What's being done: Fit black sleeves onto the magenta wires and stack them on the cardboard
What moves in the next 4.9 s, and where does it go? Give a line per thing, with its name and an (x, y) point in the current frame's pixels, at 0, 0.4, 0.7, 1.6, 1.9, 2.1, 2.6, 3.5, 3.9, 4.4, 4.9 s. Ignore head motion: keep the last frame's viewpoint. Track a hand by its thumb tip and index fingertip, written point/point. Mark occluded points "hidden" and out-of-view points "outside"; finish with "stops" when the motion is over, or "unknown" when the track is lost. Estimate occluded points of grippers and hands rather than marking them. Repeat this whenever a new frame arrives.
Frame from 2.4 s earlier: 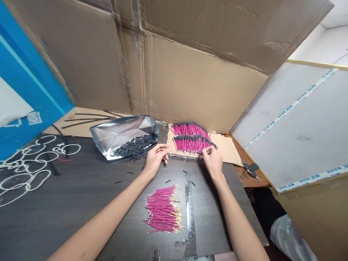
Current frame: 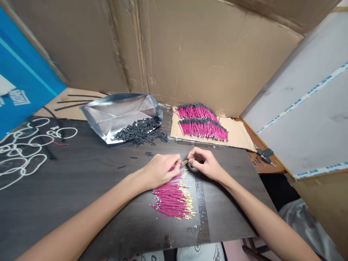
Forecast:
small bunch of magenta wires: (178, 165) (182, 161) (182, 162) (178, 154) (170, 141) (169, 138) (175, 141) (177, 144) (177, 144) (178, 144) (166, 136)
short black sleeve: (186, 161) (187, 159) (187, 160) (181, 151) (174, 138) (173, 134) (179, 138) (181, 140) (181, 140) (181, 140) (174, 131)
short black sleeve: (192, 156) (192, 156) (192, 156) (192, 156) (190, 154) (188, 150) (182, 140) (183, 142) (182, 142) (183, 142) (175, 132)
left hand: (179, 166)/(175, 169) (180, 161)/(178, 165) (182, 162)/(179, 165) (178, 154)/(174, 158) (171, 141)/(171, 145) (170, 135)/(169, 141) (177, 141)/(174, 146) (178, 142)/(176, 147) (179, 144)/(177, 148) (180, 144)/(178, 147) (171, 134)/(171, 137)
right hand: (190, 161)/(189, 161) (190, 159)/(189, 159) (189, 161)/(189, 158) (200, 178)/(199, 176) (190, 158)/(191, 157) (186, 150)/(186, 151) (186, 142)/(183, 142) (187, 141)/(186, 140) (185, 144)/(185, 141) (184, 146)/(185, 139) (178, 165)/(179, 162)

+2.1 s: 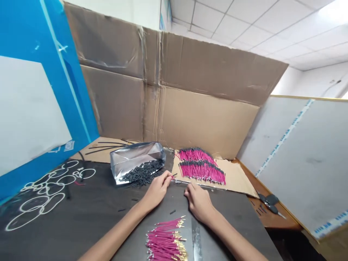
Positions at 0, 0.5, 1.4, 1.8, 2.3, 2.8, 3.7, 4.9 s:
small bunch of magenta wires: (172, 178) (177, 181) (179, 184) (179, 185) (179, 184) (170, 177) (177, 183) (178, 185)
short black sleeve: (175, 175) (181, 179) (182, 180) (182, 180) (183, 180) (177, 171) (182, 179) (183, 180)
short black sleeve: (188, 191) (183, 180) (184, 183) (183, 182) (184, 183) (178, 173) (182, 181) (183, 183)
short black sleeve: (173, 212) (173, 212) (173, 212) (173, 212) (173, 212) (173, 212) (185, 181) (184, 186)
left hand: (173, 175)/(172, 182) (179, 181)/(176, 186) (180, 182)/(178, 187) (180, 184)/(179, 189) (181, 184)/(180, 188) (174, 175)/(174, 178) (179, 181)/(177, 187) (181, 185)/(179, 190)
right hand: (188, 192)/(187, 193) (186, 182)/(184, 183) (187, 181)/(187, 180) (186, 184)/(186, 181) (185, 187)/(186, 180) (179, 208)/(180, 205) (190, 183)/(188, 184) (186, 186)/(188, 179)

